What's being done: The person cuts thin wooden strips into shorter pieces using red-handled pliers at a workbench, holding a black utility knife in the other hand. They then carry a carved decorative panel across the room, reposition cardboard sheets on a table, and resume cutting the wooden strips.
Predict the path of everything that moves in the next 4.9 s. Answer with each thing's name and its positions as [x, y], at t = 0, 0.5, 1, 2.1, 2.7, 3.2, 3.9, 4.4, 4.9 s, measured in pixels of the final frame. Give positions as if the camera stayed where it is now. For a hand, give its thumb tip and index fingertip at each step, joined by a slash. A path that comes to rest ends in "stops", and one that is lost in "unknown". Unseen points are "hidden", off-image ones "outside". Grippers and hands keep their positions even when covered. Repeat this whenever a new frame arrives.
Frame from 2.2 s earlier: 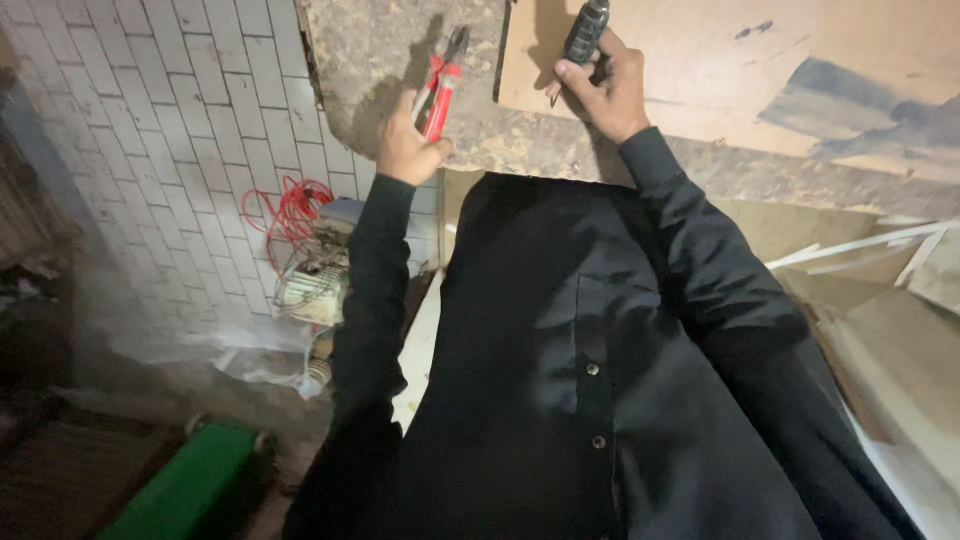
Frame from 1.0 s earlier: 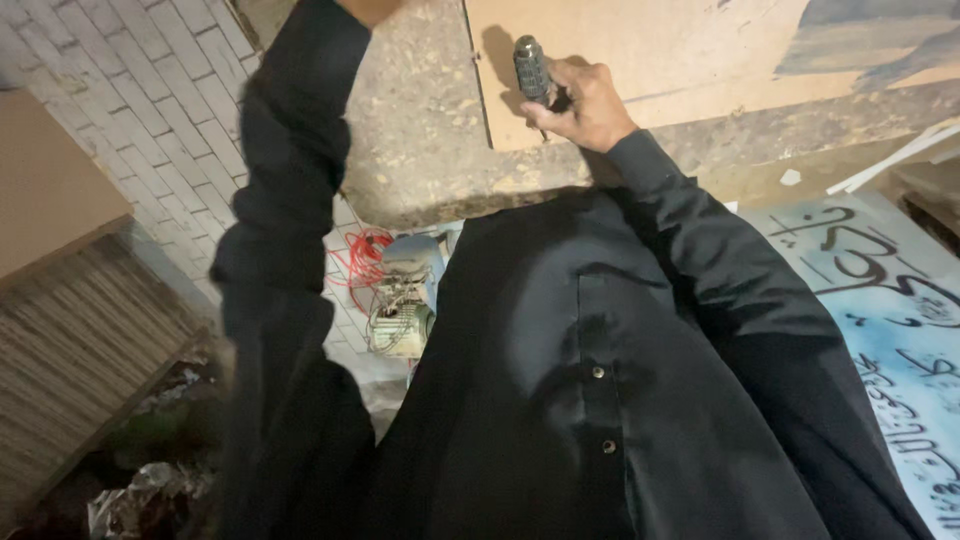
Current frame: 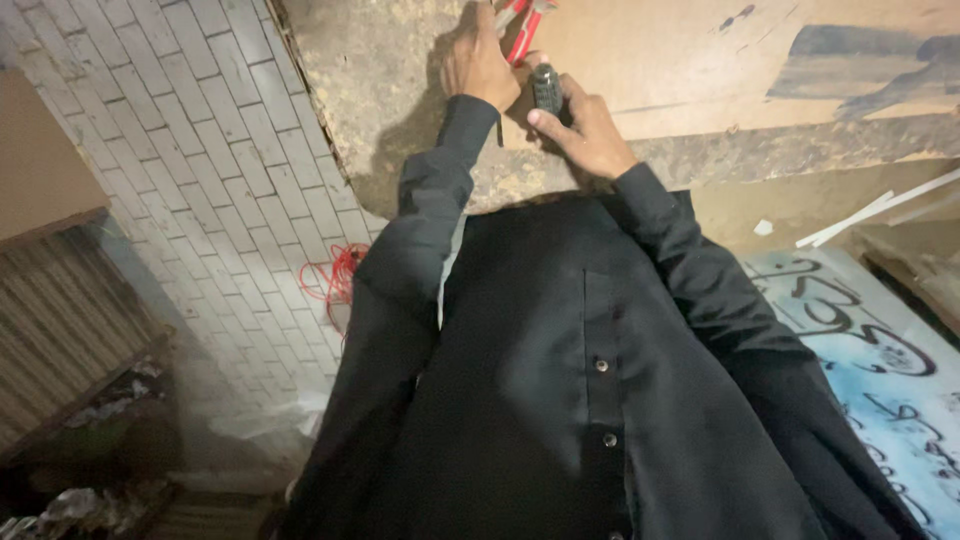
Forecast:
red-handled pliers: [523, 21] [533, 18] [512, 95] [537, 179] [533, 184] [547, 170] [611, 204] [685, 186] [660, 117]
black-handled utility tool: [547, 94] [644, 167] [668, 133] [618, 92] [617, 93] [614, 95] [677, 125] [851, 178] [744, 91]
left hand: [539, 57]/[487, 4] [549, 68]/outside [503, 127]/[483, 84] [542, 202]/[534, 183] [539, 202]/[534, 180] [544, 203]/[539, 182] [595, 228]/[622, 204] [661, 206]/[694, 185] [650, 145]/[659, 116]
right hand: [532, 121]/[545, 104] [632, 179]/[628, 159] [649, 142]/[664, 123] [591, 132]/[613, 74] [593, 134]/[611, 78] [594, 136]/[610, 79] [656, 153]/[651, 130] [817, 195]/[822, 176] [714, 116]/[748, 85]

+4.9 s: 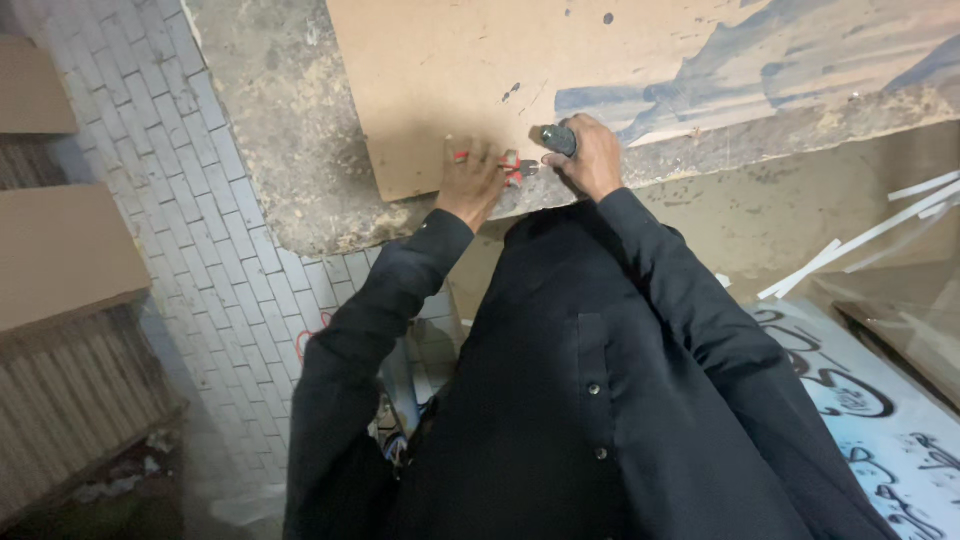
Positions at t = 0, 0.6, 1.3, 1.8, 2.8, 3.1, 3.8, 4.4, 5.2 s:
red-handled pliers: [499, 165] [505, 174] [510, 178] [520, 189] [543, 221] [522, 188] [532, 191] [542, 196] [565, 203]
black-handled utility tool: [559, 141] [571, 141] [577, 137] [578, 137] [651, 206] [608, 167] [581, 132] [578, 133] [603, 136]
left hand: [497, 187]/[499, 165] [497, 192]/[492, 184] [500, 207]/[499, 190] [515, 217]/[523, 214] [528, 239]/[544, 218] [525, 230]/[524, 198] [548, 216]/[538, 212] [546, 223]/[553, 228] [567, 224]/[573, 215]
right hand: [543, 162]/[562, 136] [547, 163]/[574, 139] [551, 161]/[580, 138] [553, 156]/[578, 133] [625, 223]/[634, 214] [583, 178]/[602, 157] [566, 153]/[585, 125] [564, 155]/[580, 127] [583, 159]/[592, 146]

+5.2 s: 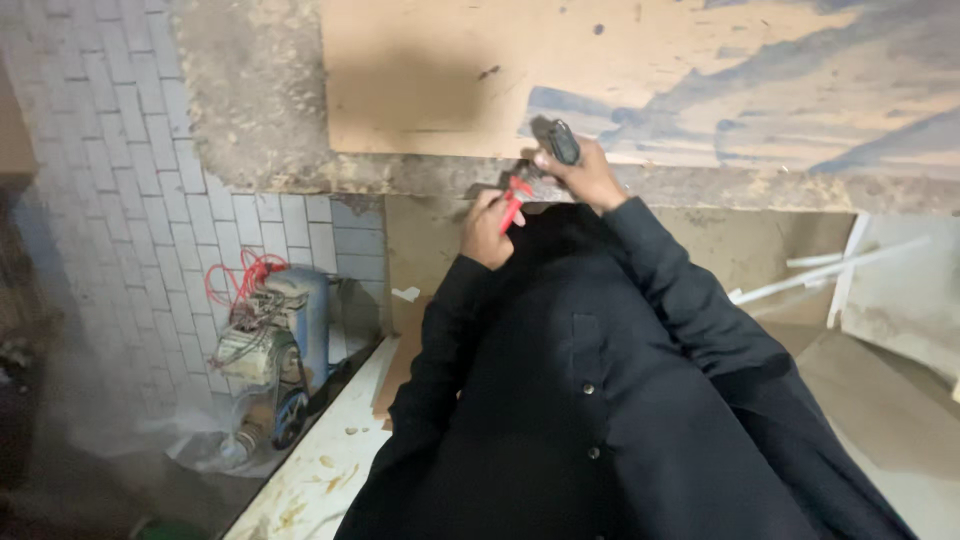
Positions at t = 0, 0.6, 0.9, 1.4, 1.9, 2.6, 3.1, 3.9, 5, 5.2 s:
red-handled pliers: [511, 201] [612, 235] [631, 241] [584, 189] [593, 163] [596, 169] [580, 175] [592, 167] [582, 167] [585, 161]
black-handled utility tool: [562, 145] [686, 225] [710, 243] [727, 248] [669, 159] [661, 157] [665, 157] stops
left hand: [508, 221]/[516, 214] [605, 246]/[609, 234] [622, 250]/[638, 232] [578, 207]/[585, 191] [589, 180]/[586, 156] [569, 180]/[585, 155] [567, 200]/[563, 192] [594, 176]/[580, 157] [572, 184]/[575, 171] [580, 173]/[584, 153]
right hand: [539, 163]/[550, 152] [654, 251]/[669, 240] [670, 254]/[686, 249] [700, 247]/[723, 239] [642, 170]/[674, 150] [631, 175]/[666, 150] [636, 174]/[670, 148] [635, 175]/[671, 148] [639, 166]/[672, 147] [640, 165]/[672, 147]

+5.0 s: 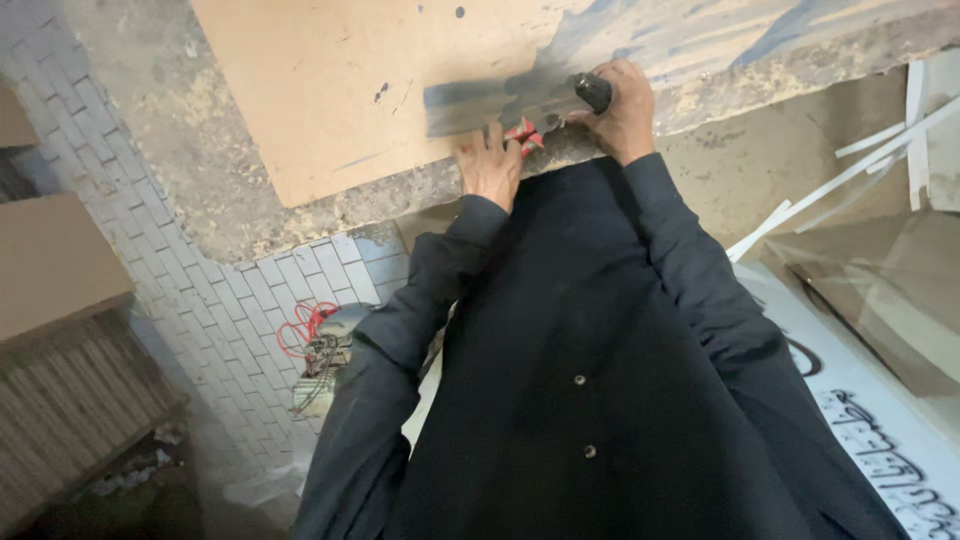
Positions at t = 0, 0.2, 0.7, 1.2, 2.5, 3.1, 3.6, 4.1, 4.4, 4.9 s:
red-handled pliers: [516, 138] [515, 132] [519, 139] [522, 148] [514, 166] [517, 134] [510, 124] [506, 131] [504, 131] [520, 125]
left hand: [512, 158]/[511, 144] [514, 146]/[510, 125] [510, 151]/[510, 127] [518, 168]/[511, 147] [527, 171]/[518, 142] [506, 155]/[510, 126] [504, 151]/[508, 126] [507, 151]/[506, 136] [505, 151]/[506, 134] [516, 145]/[519, 120]

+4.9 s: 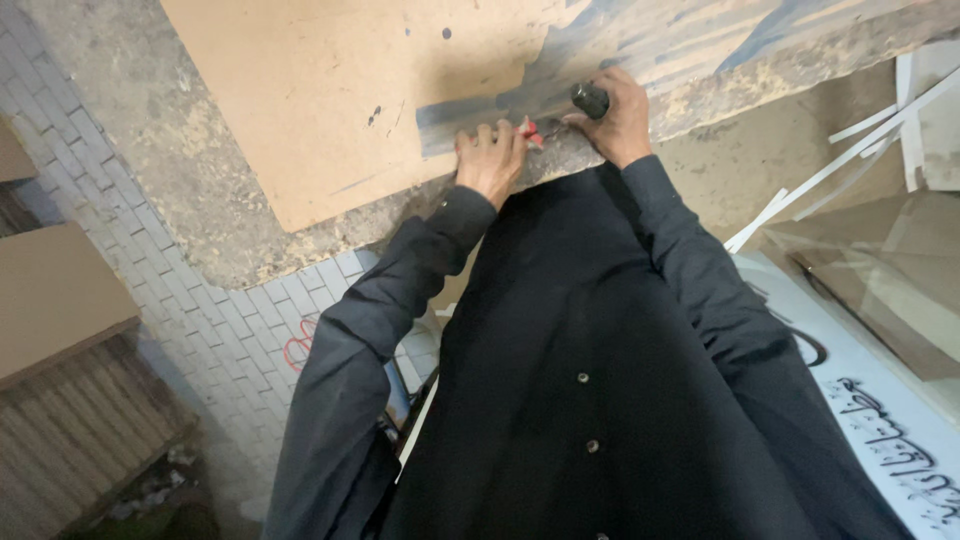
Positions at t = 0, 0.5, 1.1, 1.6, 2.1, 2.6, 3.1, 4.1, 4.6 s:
red-handled pliers: [514, 137] [510, 144] [525, 156] [522, 173] [569, 191] [517, 167] [522, 162] [544, 161] [588, 187]
black-handled utility tool: [590, 100] [593, 101] [592, 99] [604, 94] [659, 155] [672, 173] [600, 97] [600, 97] [656, 140]
left hand: [512, 156]/[513, 131] [509, 164]/[505, 151] [522, 173]/[522, 151] [518, 197]/[528, 180] [563, 207]/[578, 187] [514, 197]/[529, 166] [527, 201]/[528, 170] [545, 196]/[544, 189] [570, 207]/[579, 194]
right hand: [566, 120]/[586, 93] [568, 120]/[586, 95] [567, 121]/[588, 92] [574, 117]/[583, 98] [627, 180]/[643, 168] [639, 194]/[650, 177] [576, 116]/[600, 96] [573, 123]/[601, 89] [626, 167]/[640, 156]

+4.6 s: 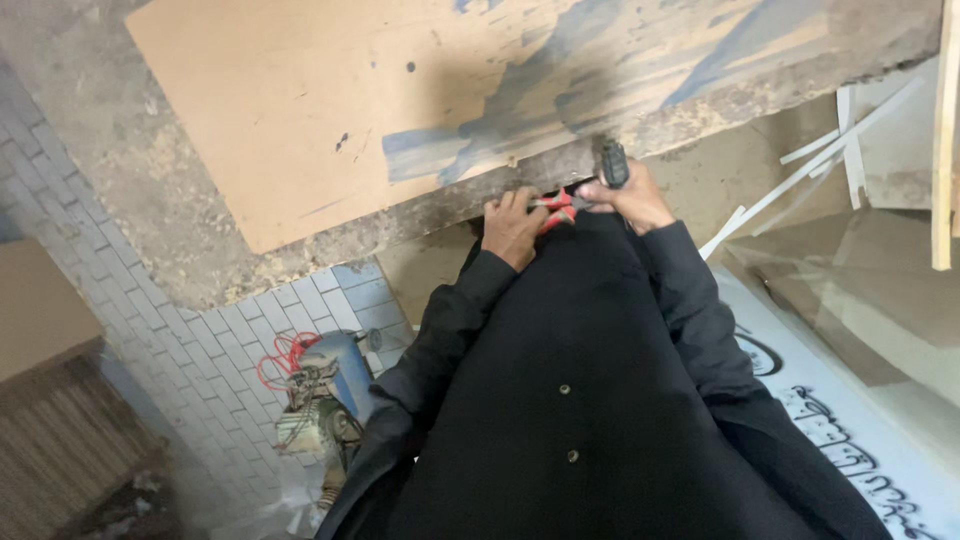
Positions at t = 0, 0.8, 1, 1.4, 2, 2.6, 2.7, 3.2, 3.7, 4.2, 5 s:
red-handled pliers: [550, 210] [575, 124] [574, 127] [583, 125] [586, 139] [578, 145] [580, 146] [592, 142] [595, 150] [622, 176] [578, 117]
black-handled utility tool: [614, 166] [664, 112] [658, 100] [660, 96] [667, 92] [668, 89] [669, 89] [672, 88] [671, 84] [702, 108] [670, 102]
left hand: [534, 229]/[543, 217] [574, 144]/[572, 134] [576, 149]/[573, 138] [583, 143]/[577, 135] [573, 162]/[577, 149] [578, 167]/[578, 151] [580, 166]/[579, 150] [585, 174]/[585, 161] [595, 166]/[598, 153] [612, 205]/[627, 180] [577, 134]/[567, 130]
right hand: [586, 191]/[600, 181] [640, 124]/[670, 102] [627, 118]/[658, 88] [631, 118]/[658, 86] [639, 117]/[663, 84] [641, 115]/[667, 86] [641, 116]/[667, 88] [644, 110]/[670, 85] [645, 104]/[668, 80] [678, 135]/[678, 135] [643, 124]/[666, 93]

